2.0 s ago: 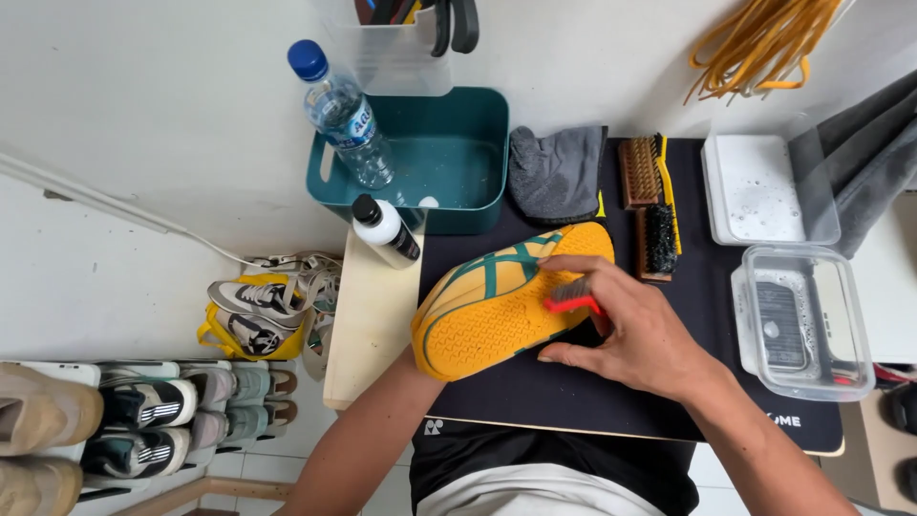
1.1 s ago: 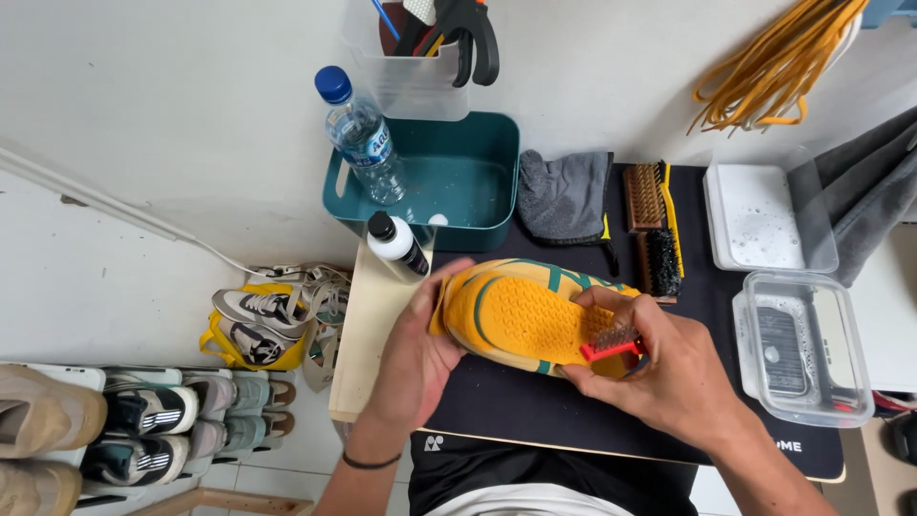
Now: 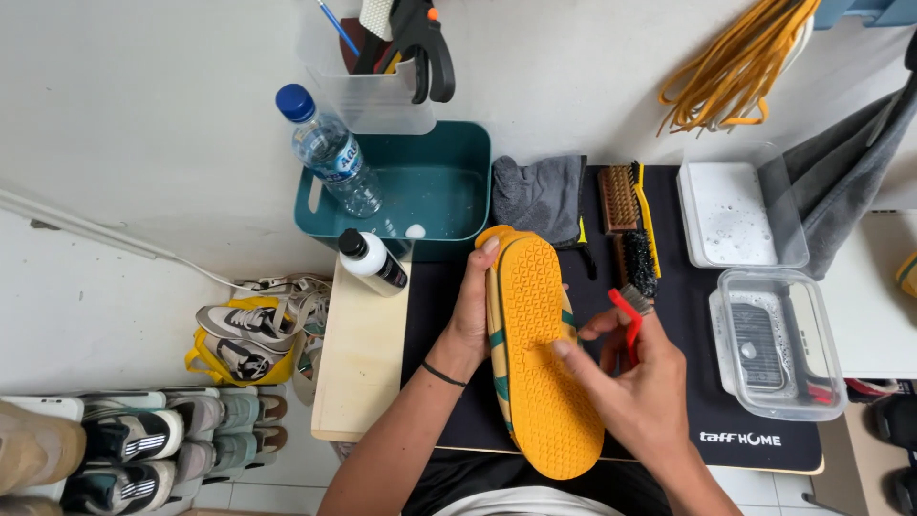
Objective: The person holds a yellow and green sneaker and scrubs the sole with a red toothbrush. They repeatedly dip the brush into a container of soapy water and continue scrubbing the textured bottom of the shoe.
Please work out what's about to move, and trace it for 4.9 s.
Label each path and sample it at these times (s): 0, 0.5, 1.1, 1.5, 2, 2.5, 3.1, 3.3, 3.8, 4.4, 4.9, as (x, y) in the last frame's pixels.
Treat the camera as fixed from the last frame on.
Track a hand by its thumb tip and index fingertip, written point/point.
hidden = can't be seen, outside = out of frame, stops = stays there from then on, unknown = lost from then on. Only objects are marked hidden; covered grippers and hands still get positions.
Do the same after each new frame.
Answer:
red toothbrush-style brush: (632, 320) (627, 307) (622, 311) (614, 301) (693, 312) (788, 349) (771, 327) (767, 338) (762, 324) (759, 325) (779, 332)
left hand: (492, 241)/(545, 251) (523, 230)/(581, 253) (514, 243)/(556, 253) (515, 244)/(569, 274) (514, 237)/(558, 264) (518, 237)/(562, 264) stops
right hand: (555, 349)/(595, 321) (599, 328)/(608, 336) (603, 333)/(606, 330) (617, 325)/(604, 314) (706, 343)/(697, 308) (815, 373)/(810, 355) (783, 346)/(778, 341) (775, 348)/(771, 349) (778, 346)/(770, 339) (769, 338)/(765, 340) (787, 348)/(775, 350)

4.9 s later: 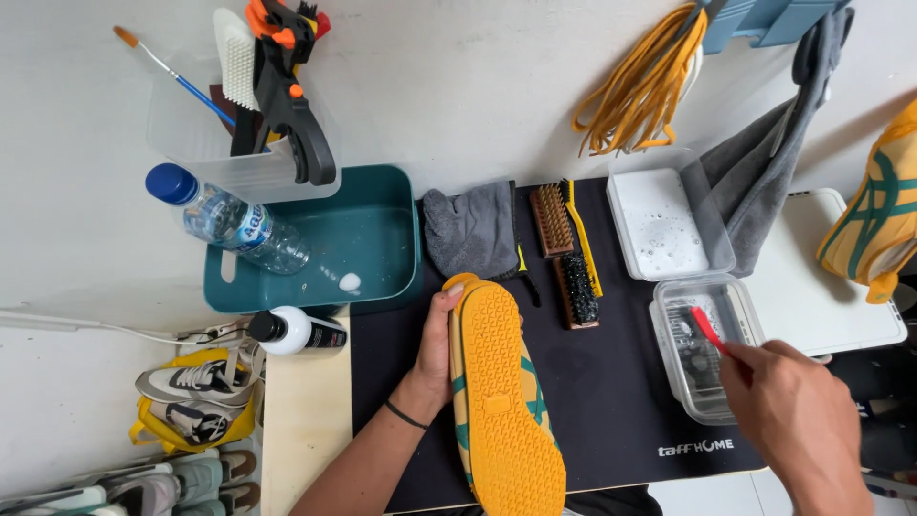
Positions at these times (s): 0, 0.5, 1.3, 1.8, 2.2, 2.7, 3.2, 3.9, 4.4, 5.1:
red toothbrush-style brush: (719, 344) (699, 348) (726, 342) (705, 350) (710, 344) (696, 347) (690, 336) (703, 334) (694, 347) (697, 331)
left hand: (458, 287)/(506, 305) (459, 286)/(509, 303) (457, 288)/(508, 304) (458, 287)/(510, 304) (458, 286)/(508, 305) (458, 286)/(501, 301) (459, 286)/(503, 299) (450, 289)/(494, 302) stops
right hand: (728, 361)/(718, 361) (713, 360)/(705, 357) (730, 357)/(728, 370) (717, 360)/(710, 360) (714, 361)/(709, 356) (707, 359)/(702, 349) (702, 354)/(699, 343) (706, 352)/(703, 340) (698, 357)/(698, 349) (696, 351)/(693, 341)

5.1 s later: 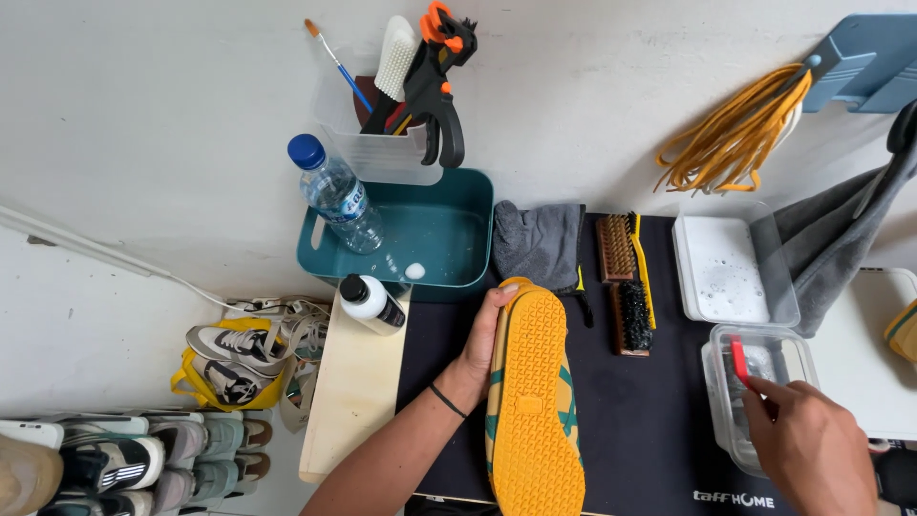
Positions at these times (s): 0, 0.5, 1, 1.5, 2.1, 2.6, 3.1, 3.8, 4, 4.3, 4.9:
red toothbrush-style brush: (748, 381) (754, 390) (774, 389) (771, 388) (770, 400) (778, 401) (762, 394) (748, 390) (744, 388) (754, 393) (757, 400)
right hand: (745, 400)/(742, 390) (750, 407)/(743, 397) (776, 413)/(779, 400) (780, 412)/(784, 407) (784, 412)/(787, 408) (791, 419)/(790, 413) (774, 413)/(776, 409) (760, 401)/(763, 397) (753, 399)/(754, 398) (756, 403)/(758, 402) (756, 413)/(754, 409)

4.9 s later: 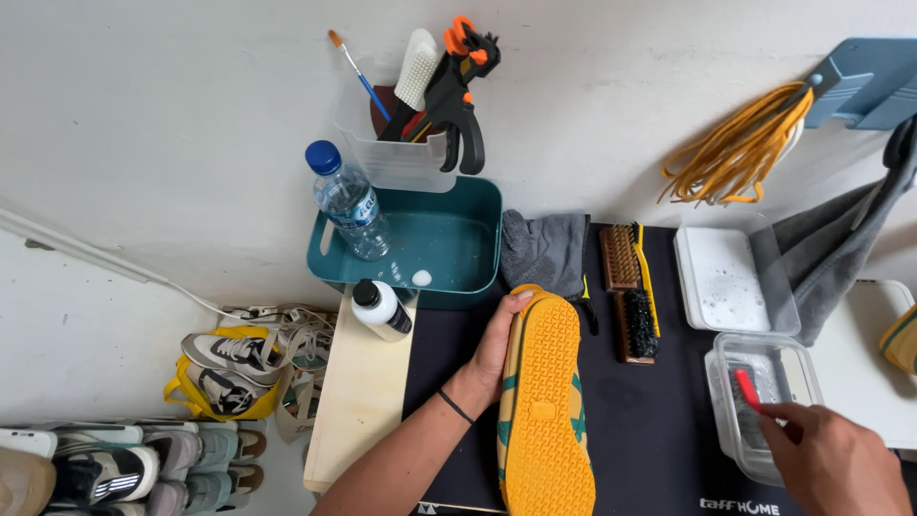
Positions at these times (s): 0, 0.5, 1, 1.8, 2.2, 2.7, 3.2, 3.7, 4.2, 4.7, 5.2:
red toothbrush-style brush: (759, 407) (739, 398) (760, 405) (765, 404) (773, 409) (783, 410) (720, 359) (595, 329) (589, 327) (581, 337) (589, 337)
right hand: (759, 420)/(756, 416) (753, 414)/(746, 404) (761, 412)/(753, 411) (779, 420)/(777, 407) (781, 431)/(787, 429) (793, 428)/(796, 424) (734, 372)/(737, 363) (609, 333)/(607, 322) (578, 322)/(596, 327) (555, 330)/(602, 334) (566, 326)/(606, 335)

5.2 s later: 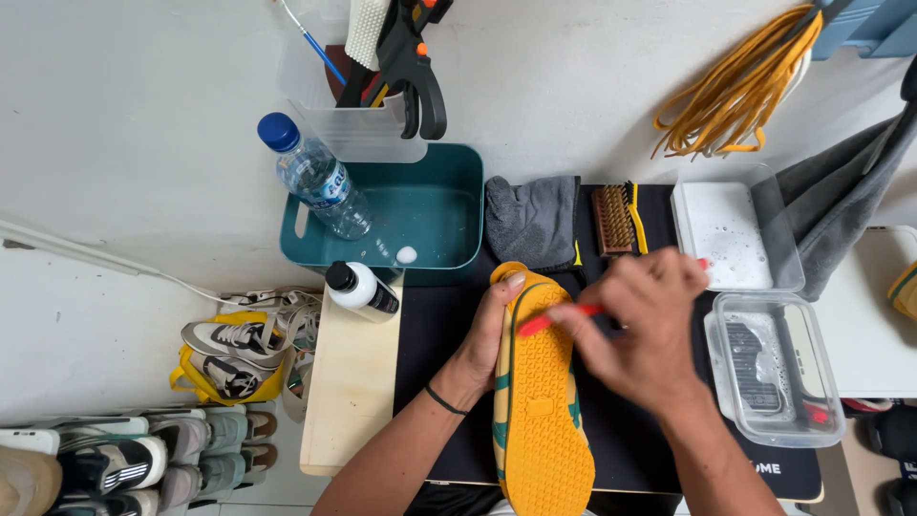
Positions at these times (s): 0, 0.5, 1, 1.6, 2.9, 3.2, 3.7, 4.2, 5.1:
red toothbrush-style brush: (576, 311) (586, 293) (594, 286) (580, 297) (586, 297) (593, 286) (588, 304) (581, 313) (604, 291)
left hand: (519, 277)/(555, 308) (516, 276)/(550, 305) (535, 269)/(541, 304) (533, 273)/(537, 304) (533, 273)/(536, 303) (529, 267)/(535, 299) (525, 270)/(544, 300) stops
right hand: (551, 301)/(594, 308) (559, 286)/(598, 296) (565, 280)/(598, 293) (561, 284)/(596, 295) (563, 285)/(594, 297) (570, 284)/(601, 296) (568, 291)/(599, 303) (564, 296)/(594, 308) (576, 289)/(606, 305)

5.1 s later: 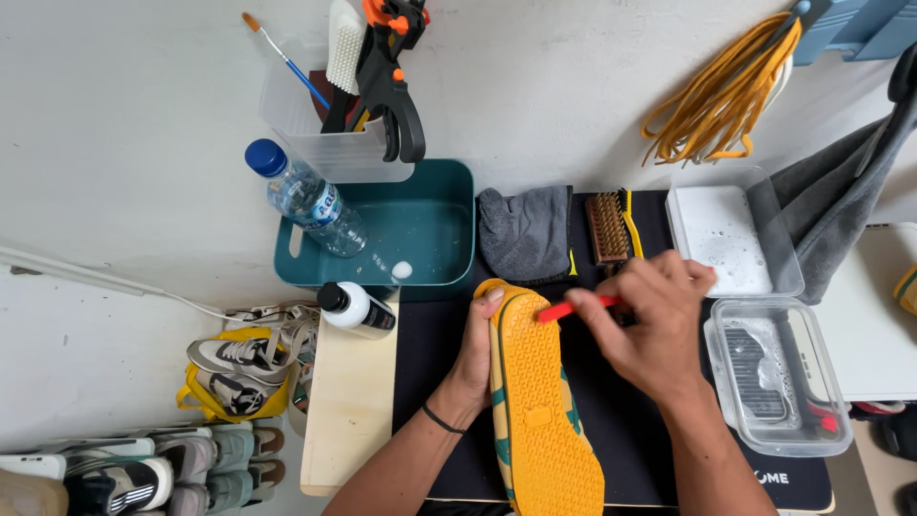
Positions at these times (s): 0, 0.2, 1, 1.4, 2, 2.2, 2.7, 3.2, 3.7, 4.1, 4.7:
red toothbrush-style brush: (592, 302) (587, 308) (575, 324) (596, 296) (582, 304) (587, 296) (610, 293) (584, 332) (597, 330) (588, 345) (695, 324)
left hand: (513, 284)/(534, 312) (511, 284)/(534, 311) (511, 287)/(531, 312) (511, 287)/(531, 311) (508, 296)/(532, 315) (518, 288)/(540, 310) (522, 292)/(535, 320) (504, 297)/(544, 319) (502, 296)/(546, 318) (497, 298)/(549, 317) (498, 296)/(555, 323)
right hand: (563, 302)/(594, 316) (563, 304)/(594, 317) (556, 307)/(587, 324) (567, 293)/(592, 312) (558, 296)/(586, 318) (562, 294)/(586, 312) (592, 281)/(611, 306) (563, 315)/(593, 340) (577, 318)/(606, 345) (574, 328)/(602, 353) (682, 318)/(707, 336)

